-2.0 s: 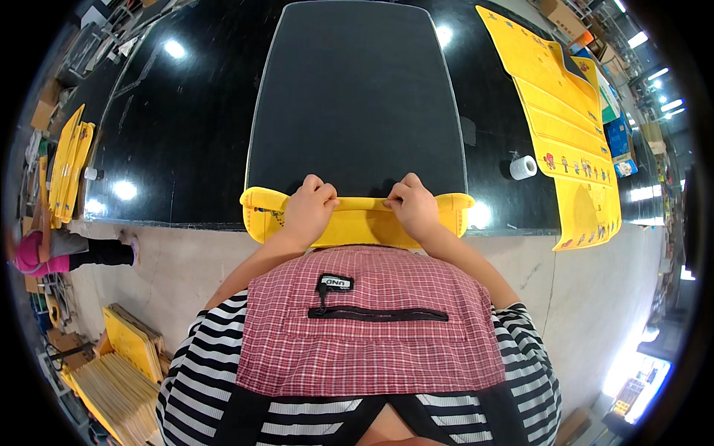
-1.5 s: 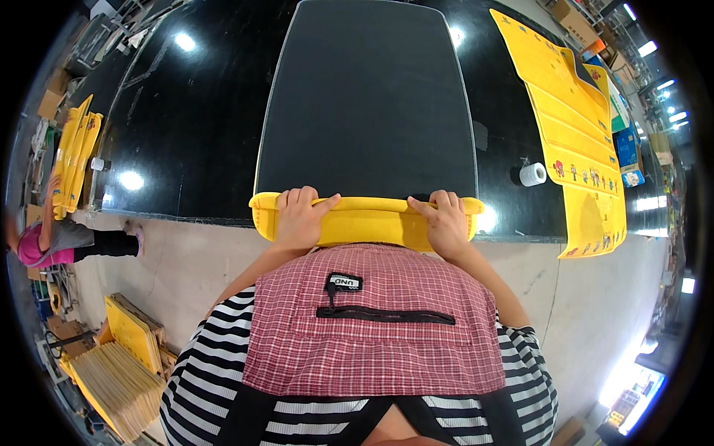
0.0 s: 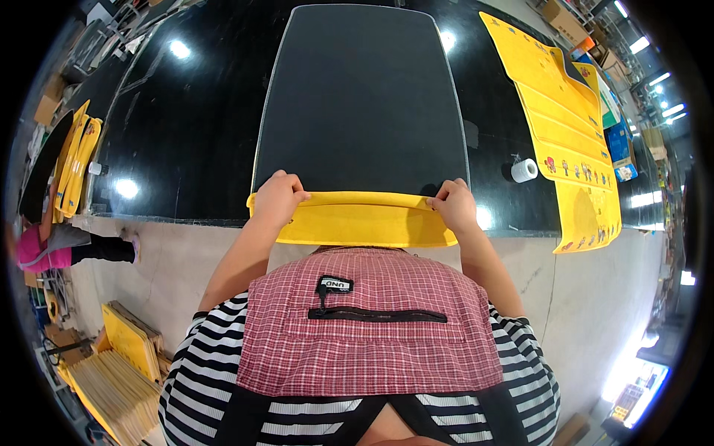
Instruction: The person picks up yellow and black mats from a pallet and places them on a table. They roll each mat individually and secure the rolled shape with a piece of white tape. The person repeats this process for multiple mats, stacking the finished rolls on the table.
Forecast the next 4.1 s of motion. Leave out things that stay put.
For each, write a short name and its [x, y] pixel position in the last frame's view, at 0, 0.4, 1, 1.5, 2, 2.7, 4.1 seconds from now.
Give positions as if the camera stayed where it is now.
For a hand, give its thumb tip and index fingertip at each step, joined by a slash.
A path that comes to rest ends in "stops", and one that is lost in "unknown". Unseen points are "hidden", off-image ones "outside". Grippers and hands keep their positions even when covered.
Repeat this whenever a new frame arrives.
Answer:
yellow and black cartoon mat: [361, 117] [362, 116] [365, 107] [368, 93] [361, 84] [359, 88] [370, 124]
left hand: [305, 194]/[297, 194] [306, 201]/[301, 193] [303, 176]/[299, 174] [325, 167]/[308, 132] [334, 112]/[320, 87] [323, 126]/[325, 106] [308, 150]/[300, 119]
right hand: [431, 201]/[440, 200] [431, 208]/[435, 201] [433, 188]/[432, 179] [402, 168]/[422, 137] [411, 142]/[411, 125] [405, 127]/[405, 114] [381, 191]/[391, 165]

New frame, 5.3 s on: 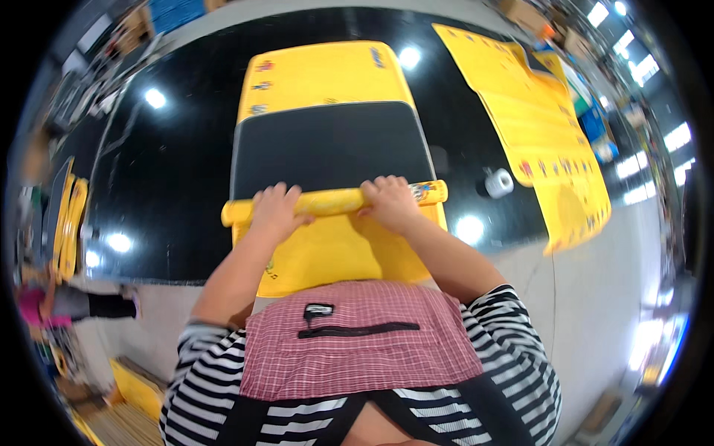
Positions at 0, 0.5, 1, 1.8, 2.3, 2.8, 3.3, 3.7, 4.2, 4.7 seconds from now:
yellow and black cartoon mat: [332, 178] [341, 215] [333, 217] [335, 164] [335, 154] [350, 230] [357, 228] [352, 228] [345, 226] [345, 245]
white tape roll: [499, 183] [499, 183] [499, 183] [499, 183] [499, 183] [499, 183] [498, 185] [480, 179] [350, 228] [351, 280]
left hand: [311, 219]/[297, 194] [244, 244]/[236, 234] [249, 249]/[237, 237] [331, 175]/[324, 155] [321, 174]/[311, 148] [331, 257]/[334, 217] [337, 252]/[346, 216] [339, 253]/[343, 216] [350, 229]/[348, 211] [336, 228]/[324, 212]
right hand: [362, 212]/[369, 192] [420, 238]/[434, 214] [424, 237]/[443, 213] [351, 174]/[356, 150] [359, 170]/[362, 146] [366, 246]/[372, 218] [511, 178]/[516, 178] [475, 178]/[471, 169] [352, 224]/[349, 213] [347, 261]/[353, 212]

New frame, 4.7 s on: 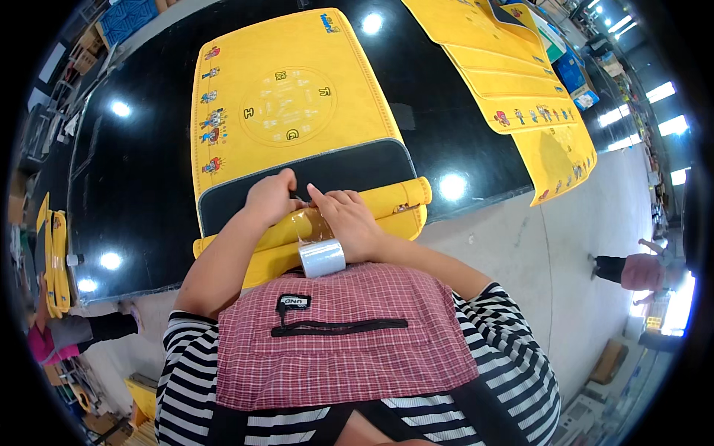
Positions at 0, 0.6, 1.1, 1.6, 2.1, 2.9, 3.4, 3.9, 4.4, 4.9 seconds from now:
yellow and black cartoon mat: [311, 221] [303, 170] [300, 117] [319, 148] [329, 145] [282, 110] [331, 163] [310, 125] [297, 121] [270, 147]
white tape roll: [322, 258] [300, 182] [271, 120] [294, 198] [293, 199] [274, 105] [306, 228] [271, 107] [285, 163] [292, 161]
left hand: [301, 204]/[287, 190] [280, 203]/[272, 168] [272, 154]/[265, 125] [263, 182]/[271, 151] [261, 185]/[267, 153] [277, 146]/[265, 118] [273, 207]/[274, 183] [268, 164]/[264, 138] [264, 158]/[267, 137] [276, 155]/[271, 136]
right hand: [315, 238]/[313, 185] [299, 184]/[286, 168] [280, 122]/[279, 117] [295, 191]/[286, 162] [295, 200]/[284, 162] [280, 107]/[276, 104] [298, 225]/[287, 202] [275, 113]/[272, 107] [283, 164]/[272, 146] [295, 174]/[288, 144]

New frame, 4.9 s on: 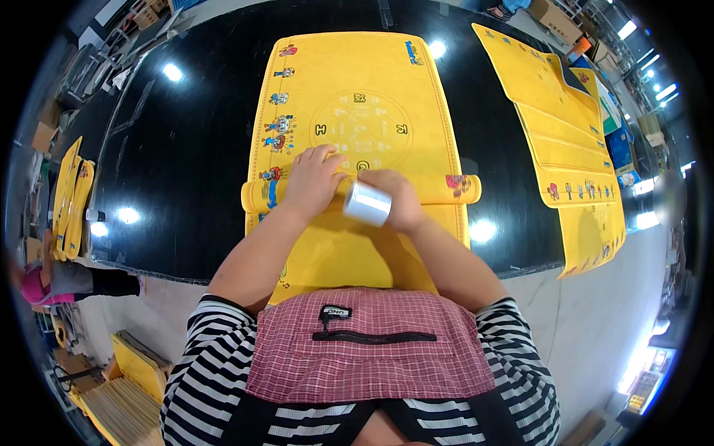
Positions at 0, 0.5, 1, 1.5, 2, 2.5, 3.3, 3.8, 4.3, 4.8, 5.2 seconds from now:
yellow and black cartoon mat: [355, 190] [358, 138] [319, 146] [192, 201] [198, 212] [203, 221] stops
yellow and black cartoon mat: [360, 154] [360, 154] [360, 154] [360, 154] [356, 161] [358, 160] [327, 157] [333, 167] outside [340, 175] [357, 186]
white tape roll: [367, 204] [364, 143] [475, 204] [511, 217] [519, 230] stops
left hand: [344, 183]/[342, 163] [345, 151]/[348, 129] [333, 161]/[311, 147] [204, 225]/[182, 220] [224, 225]/[208, 217] [269, 253]/[255, 229] [345, 265]/[349, 231] [378, 280]/[374, 267] [156, 80]/[150, 65] [279, 290]/[284, 289] [301, 302]/[302, 294]
right hand: [360, 210]/[359, 178] [361, 151]/[358, 134] [480, 205]/[476, 196] [514, 214]/[517, 226] [452, 245]/[469, 229] [451, 244]/[465, 230] [346, 212]/[350, 200] [238, 140]/[234, 119] outside [448, 235]/[446, 216] [466, 264]/[464, 245]

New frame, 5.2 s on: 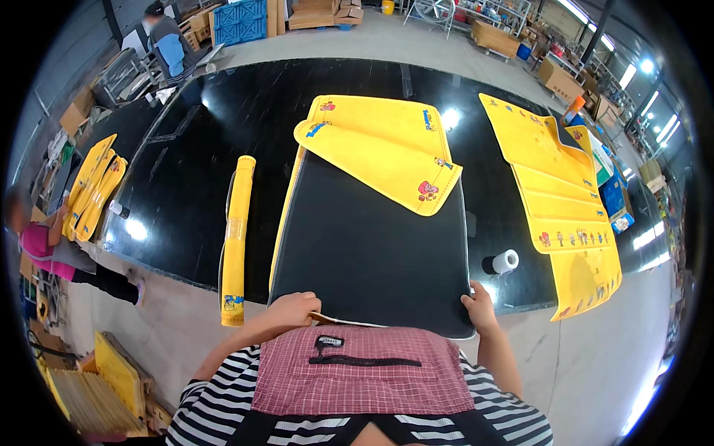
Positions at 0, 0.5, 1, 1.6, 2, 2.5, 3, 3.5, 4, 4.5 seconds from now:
yellow and black cartoon mat: [235, 236] [235, 236] [235, 236] [235, 236] [242, 228] [439, 206] [493, 235] [507, 234] [510, 242] [510, 242]
yellow and black cartoon mat: [373, 229] [374, 231] [368, 228] [370, 196] [371, 200] [371, 200] [371, 200] [369, 200] [373, 206] [376, 202]
left hand: [313, 321]/[314, 315] [292, 238]/[280, 226] [290, 202]/[283, 203] [299, 232]/[291, 212] [247, 246]/[227, 225] [407, 255]/[409, 224] [306, 280]/[294, 257] [294, 271]/[277, 252] [323, 303]/[323, 298] [320, 304]/[323, 306]
right hand: [463, 301]/[462, 285] [455, 272]/[462, 260] [456, 259]/[464, 244] [436, 227]/[447, 211] [425, 249]/[431, 232] [420, 253]/[429, 224] [486, 286]/[505, 260] [485, 274]/[498, 257] [459, 287]/[475, 270] [458, 309]/[451, 302]

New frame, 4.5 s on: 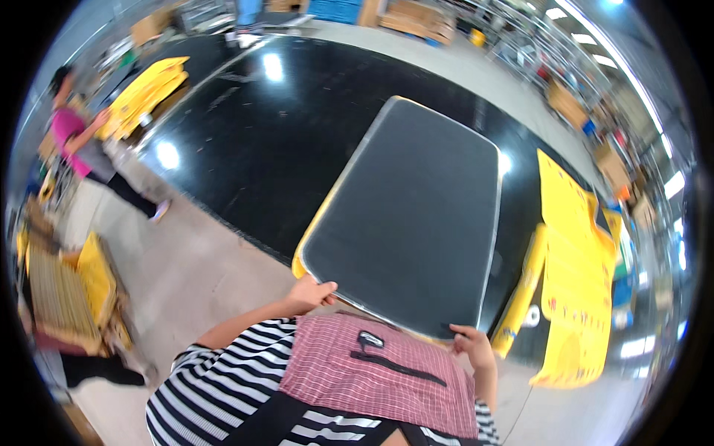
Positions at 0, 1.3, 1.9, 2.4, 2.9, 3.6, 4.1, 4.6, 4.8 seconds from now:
yellow and black cartoon mat: [415, 212] [415, 216] [411, 222] stops
left hand: [334, 285]/[335, 288] [370, 280]/[383, 267] [363, 296]/[371, 290] [367, 295]/[372, 292] [370, 286]/[368, 282] [352, 273]/[348, 270] [334, 272]/[339, 269] [336, 267]/[331, 264] [335, 273]/[332, 266]
right hand: [457, 336]/[452, 328] [420, 299]/[421, 282] [410, 316]/[408, 302] [408, 315]/[405, 307] [412, 305]/[415, 303] [434, 308]/[434, 306] [444, 321]/[437, 310] [447, 318]/[448, 313] [445, 323]/[448, 316]

